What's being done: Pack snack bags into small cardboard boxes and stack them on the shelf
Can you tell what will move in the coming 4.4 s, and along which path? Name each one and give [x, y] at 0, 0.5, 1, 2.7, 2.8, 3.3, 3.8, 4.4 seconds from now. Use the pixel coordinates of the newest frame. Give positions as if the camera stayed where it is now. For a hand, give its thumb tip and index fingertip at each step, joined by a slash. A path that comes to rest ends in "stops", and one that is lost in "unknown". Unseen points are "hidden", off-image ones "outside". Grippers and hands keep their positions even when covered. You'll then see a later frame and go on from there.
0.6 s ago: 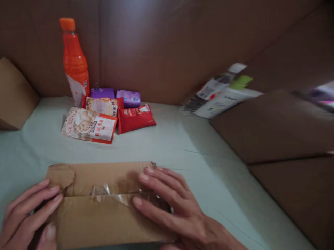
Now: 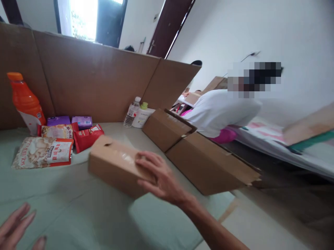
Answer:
small cardboard box with clear tape: [119, 165] [148, 133] [146, 140] stops
small cardboard box with rough edges: hidden hidden hidden [25, 234] [41, 223] [41, 221] [57, 207] [42, 208]
Three Squirrels snack bag: [44, 153] [44, 153] [44, 153] [44, 153] [44, 153] [46, 162] [67, 129] [154, 214]
right hand: [137, 179]/[134, 163] [156, 136]/[159, 133] [92, 207]/[87, 198] [92, 179]/[86, 175] [85, 166]/[83, 161] [61, 155]/[64, 150] [95, 136]/[99, 140] [177, 230]/[174, 233]

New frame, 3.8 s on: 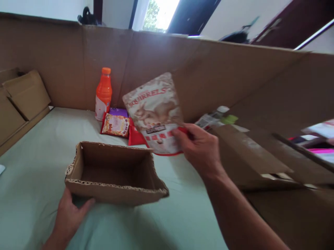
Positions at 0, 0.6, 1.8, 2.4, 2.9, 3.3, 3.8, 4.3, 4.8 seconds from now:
small cardboard box with rough edges: [116, 174] [123, 169] [123, 169] [123, 169] [123, 169] [124, 169] [123, 165] stops
Three Squirrels snack bag: [156, 115] [259, 241] outside outside outside [139, 235] [126, 195] [118, 168] [118, 168]
left hand: [89, 194]/[76, 180] outside/[106, 217] outside outside outside [92, 175]/[104, 163] [95, 176]/[107, 174] [92, 179]/[99, 168] [96, 174]/[92, 161]
right hand: [174, 129]/[173, 134] outside outside outside outside unknown

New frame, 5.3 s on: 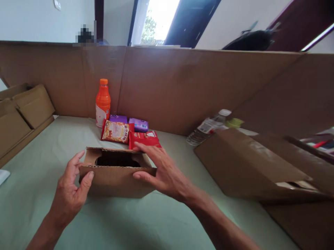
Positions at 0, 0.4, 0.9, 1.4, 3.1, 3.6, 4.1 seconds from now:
small cardboard box with rough edges: [117, 172] [116, 172] [106, 171] [206, 217] outside stops
small cardboard box with notched flaps: [11, 128] [11, 128] hidden hidden hidden [95, 186] [105, 198]
pink snack bag: hidden hidden hidden hidden hidden [90, 198] [101, 203]
left hand: [90, 173]/[85, 154] [88, 168]/[86, 154] [90, 164]/[94, 159] [112, 180]/[112, 167] unknown
right hand: [135, 172]/[135, 142] [134, 172]/[131, 162] [124, 195]/[112, 160] [221, 241]/[206, 199] [111, 228]/[106, 205] [136, 221]/[141, 193] [123, 232]/[125, 198]

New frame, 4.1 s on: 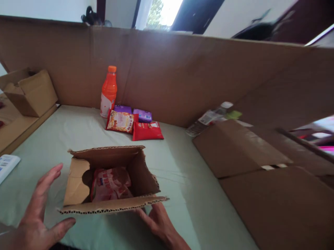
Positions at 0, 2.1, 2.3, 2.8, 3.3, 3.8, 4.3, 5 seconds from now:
small cardboard box with notched flaps: [112, 181] hidden [124, 184] [122, 181] [127, 180] [131, 170] stops
red snack bag: [148, 131] [122, 161] [110, 170] [104, 168] [104, 179] [130, 175] [138, 174] [138, 174]
right hand: [133, 205]/[132, 179] [135, 163]/[133, 169] [132, 171]/[133, 176] [122, 169]/[130, 174] [116, 180]/[121, 179] [159, 174]/[152, 178] [179, 174]/[186, 182] [169, 195]/[177, 161]

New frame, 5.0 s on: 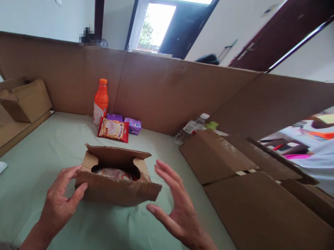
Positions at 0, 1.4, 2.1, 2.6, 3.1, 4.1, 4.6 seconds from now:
small cardboard box with notched flaps: [116, 177] [112, 169] [191, 155] stops
small taped cardboard box with notched flaps: [27, 101] [27, 101] [27, 101] [31, 106] [57, 129] [103, 168] hidden
left hand: [81, 182]/[80, 166] [89, 160]/[97, 154] [106, 176]/[110, 167] [26, 105]/[14, 94] [30, 127]/[32, 129] [77, 183]/[83, 158] unknown
right hand: [147, 199]/[153, 167] [131, 192]/[125, 162] [181, 164]/[192, 156] unknown

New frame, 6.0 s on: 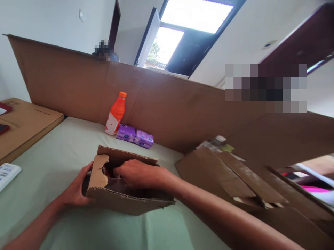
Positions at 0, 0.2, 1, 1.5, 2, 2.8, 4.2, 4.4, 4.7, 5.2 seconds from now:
small taped cardboard box with notched flaps: [128, 182] [127, 182] [130, 183] [118, 181] outside outside outside outside outside [266, 241]
red and yellow snack bag: [116, 182] [123, 183] [123, 183] [123, 183] [123, 183] [123, 183] [123, 183] [123, 183] [123, 183] [262, 207]
left hand: [97, 202]/[95, 161] [97, 200]/[94, 160] [102, 178]/[101, 160] [99, 176]/[107, 167] unknown
right hand: [123, 176]/[119, 181] [147, 168]/[143, 169] [158, 180]/[157, 157] [143, 207]/[134, 175] outside outside unknown

